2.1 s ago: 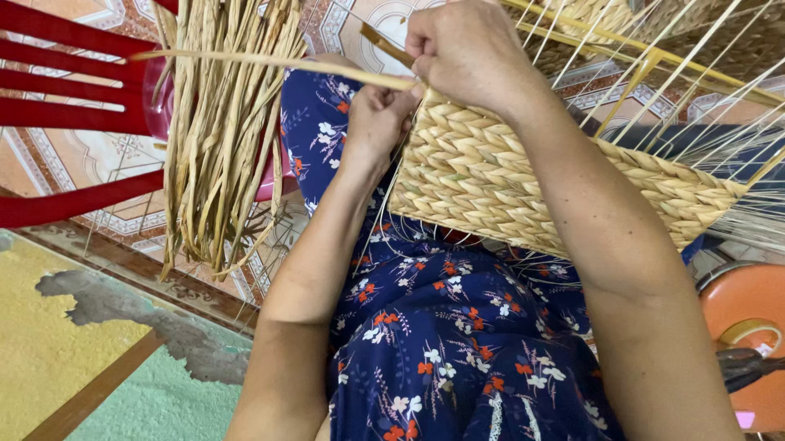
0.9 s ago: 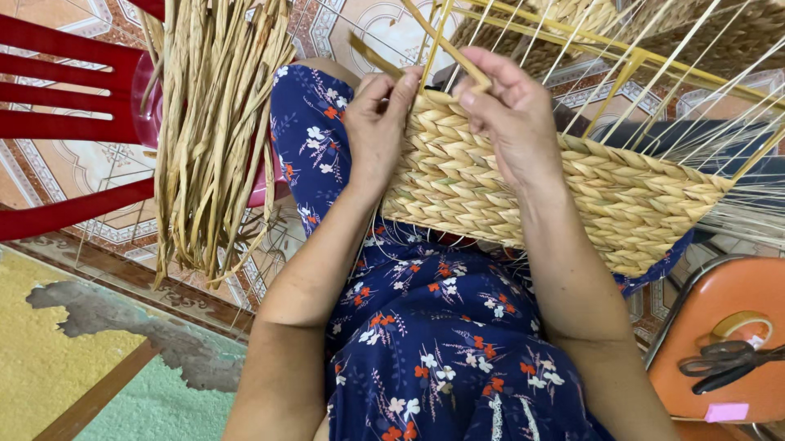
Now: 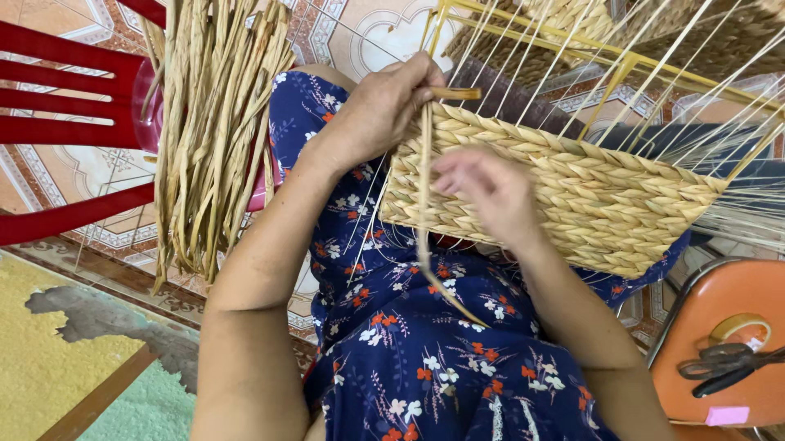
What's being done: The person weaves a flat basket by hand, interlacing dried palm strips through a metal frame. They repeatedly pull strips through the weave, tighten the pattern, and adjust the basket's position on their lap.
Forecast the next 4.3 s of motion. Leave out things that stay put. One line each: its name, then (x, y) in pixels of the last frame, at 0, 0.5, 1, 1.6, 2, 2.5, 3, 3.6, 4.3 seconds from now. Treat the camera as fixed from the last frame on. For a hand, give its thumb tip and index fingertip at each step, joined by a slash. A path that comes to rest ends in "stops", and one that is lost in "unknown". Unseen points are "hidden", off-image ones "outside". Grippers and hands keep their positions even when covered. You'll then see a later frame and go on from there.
thin dried palm strip: (424, 227) (436, 228) stops
long dried palm strip: hidden hidden hidden hidden (199, 92) (484, 152) (546, 168) (622, 187) (586, 193)
left hand: (436, 91)/(432, 85) (446, 86)/(438, 68) (444, 70)/(452, 69) (227, 94)/(223, 91) (198, 64)/(204, 67) (482, 169)/(489, 138) (433, 85)/(431, 70) (440, 90)/(431, 80) (448, 83)/(437, 70)
right hand: (454, 168)/(439, 161) (449, 96)/(451, 94) (480, 109)/(490, 110) (512, 143)/(509, 128) (510, 147)/(506, 132) (579, 158)/(577, 129) (557, 195)/(558, 187) (467, 94)/(477, 92) (460, 101)/(461, 85)

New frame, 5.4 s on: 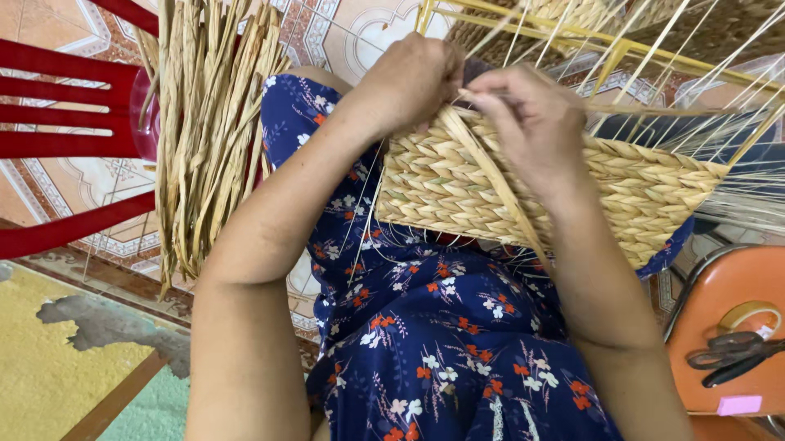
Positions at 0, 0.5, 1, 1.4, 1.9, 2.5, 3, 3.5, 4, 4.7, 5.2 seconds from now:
thin dried palm strip: (540, 105) (525, 112) (504, 119) (487, 126) (529, 188) (516, 183) (506, 138) (525, 48) (540, 117) (533, 129) (528, 137)
long dried palm strip: (503, 190) (508, 197) (625, 189) (624, 50) (596, 119) (583, 173) (562, 150) (599, 195) (555, 176) (614, 138) (649, 62)
left hand: (457, 83)/(450, 87) (448, 45)/(445, 46) (464, 102)/(470, 94) (474, 88)/(464, 76) (462, 87)/(465, 96) (487, 64)/(481, 83) (480, 81)/(479, 75) (476, 91)/(474, 85) (492, 95)/(496, 94) (513, 105)/(509, 91) (504, 83)/(499, 81)
right hand: (479, 94)/(479, 88) (515, 113)/(533, 109) (490, 117)/(499, 99) (503, 95)/(498, 72) (541, 107)/(536, 84) (526, 146)/(542, 144) (527, 161)/(515, 153) (517, 78)/(511, 70) (556, 129)/(576, 130) (573, 133)/(583, 118) (570, 67)/(566, 64)

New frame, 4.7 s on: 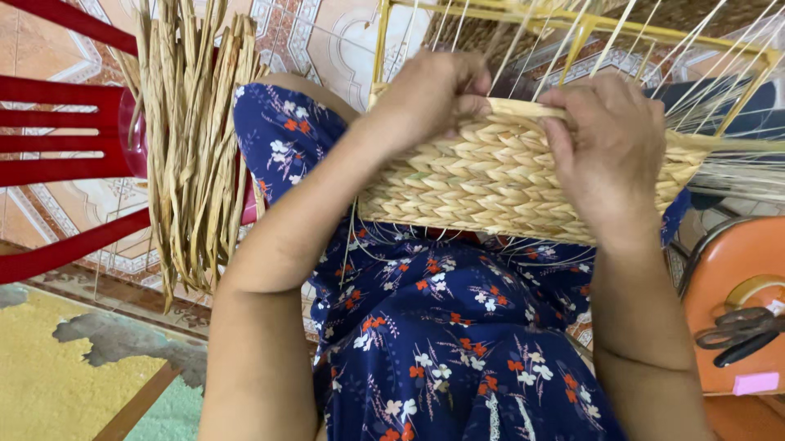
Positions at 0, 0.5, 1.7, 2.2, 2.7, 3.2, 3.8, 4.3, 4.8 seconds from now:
woven basket on metal frame: (527, 147) (531, 153) (535, 151) (540, 152) (540, 155) (539, 152) (539, 154) (540, 153) (545, 151)
thin dried palm strip: (511, 120) (507, 129) (517, 129) (543, 48) (558, 116) (555, 114) (532, 125) (561, 166) (562, 164)
long dried palm strip: (589, 123) (618, 42) (608, 138) (528, 125) (572, 174) (599, 179) (613, 53) (621, 142) (624, 145)
left hand: (486, 98)/(481, 85) (474, 78)/(469, 76) (490, 107)/(505, 69) (497, 86)/(496, 85) (520, 96)/(521, 99) (502, 81)/(515, 64) (525, 89)/(516, 91) (520, 92)/(530, 102) (538, 74)/(538, 83)
right hand: (544, 121)/(553, 106) (539, 55)/(533, 52) (543, 156)/(528, 142) (530, 76)/(526, 71) (575, 123)/(590, 110) (562, 152)/(581, 139) (552, 94)/(548, 73) (584, 121)/(599, 102) (582, 139)/(606, 138)

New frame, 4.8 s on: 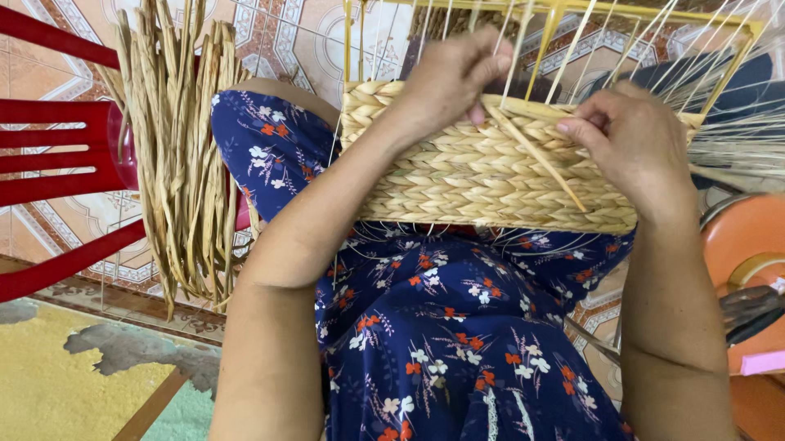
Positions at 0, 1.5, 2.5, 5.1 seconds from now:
woven basket on metal frame: (521, 141) (504, 144) (482, 134) (502, 152)
thin dried palm strip: (536, 153) (536, 97) (549, 101) (546, 110)
long dried palm strip: (601, 129) (621, 160) (543, 163) (586, 181)
left hand: (505, 63)/(507, 72) (503, 88)/(500, 78) (173, 125)/(164, 124) (478, 123)/(484, 114)
right hand: (558, 126)/(583, 122) (556, 93)/(560, 78) (581, 180)/(577, 172) (735, 158)/(749, 144)

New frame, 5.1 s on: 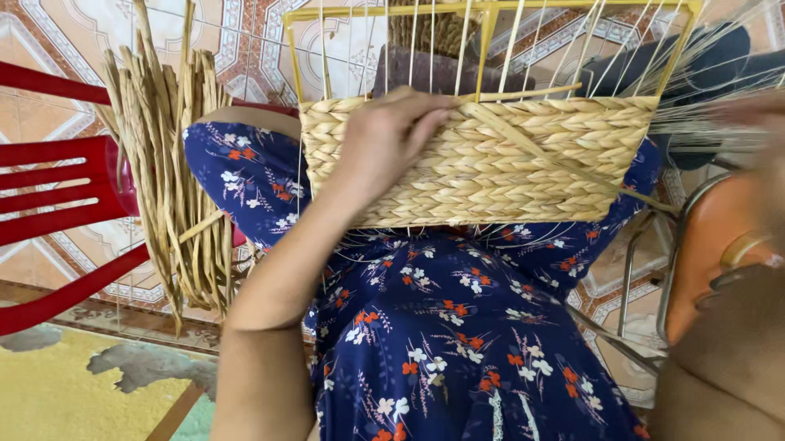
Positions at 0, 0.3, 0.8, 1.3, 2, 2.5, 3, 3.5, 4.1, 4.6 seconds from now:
long dried palm strip: (564, 163) (547, 143) (617, 165) (607, 178) (570, 118) (626, 51) (608, 109) (601, 108) hidden hidden
wide yellowish palm strip: hidden (671, 146) (642, 151) (626, 164) (668, 157) (598, 181) (577, 203) (620, 217) (662, 62) (668, 88)
left hand: (451, 114)/(456, 104) (466, 92)/(462, 97) (466, 92)/(462, 106) (462, 81)/(463, 103) (483, 104)/(499, 78) (481, 87)/(488, 102) (495, 100)/(515, 91) (500, 76)/(506, 66) (523, 89)/(517, 88) (533, 87)/(534, 82)
right hand: (710, 126)/(723, 110) (505, 102)/(508, 87) (494, 88)/(498, 87) (485, 96)/(488, 93) (567, 94)/(574, 81) (527, 56)/(527, 40) (574, 114)/(586, 85) (513, 157)/(528, 112) (562, 85)/(556, 84) (591, 115)/(577, 106)

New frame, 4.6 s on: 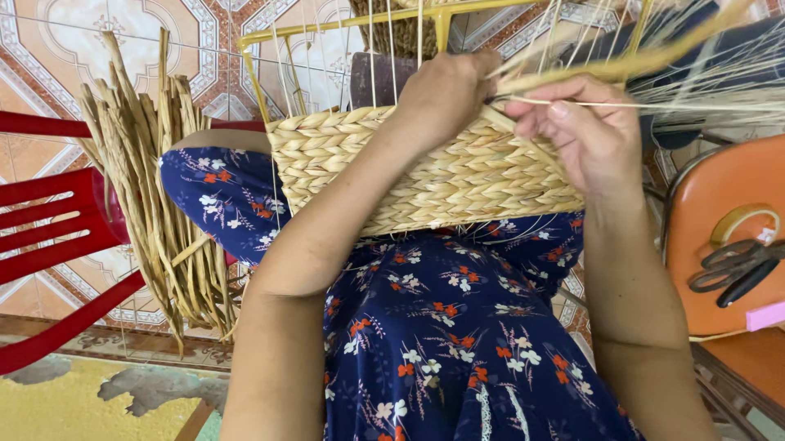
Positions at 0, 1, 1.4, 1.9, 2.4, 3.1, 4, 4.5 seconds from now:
wide yellowish palm strip: (632, 67) (646, 121) (618, 109) (591, 140) (582, 156) (614, 134) (627, 39) (606, 80)
left hand: (499, 80)/(501, 75) (485, 84)/(487, 60) (512, 103)/(514, 97) (487, 85)/(486, 82) (507, 89)/(511, 97) (503, 95)/(518, 74) (515, 86)/(514, 83) (518, 85)/(517, 94)
right hand: (554, 104)/(538, 96) (527, 102)/(536, 98) (554, 109)/(558, 104) (534, 53)/(532, 53) (571, 95)/(583, 81) (523, 113)/(529, 95) (622, 32)/(598, 40) (605, 88)/(615, 62)

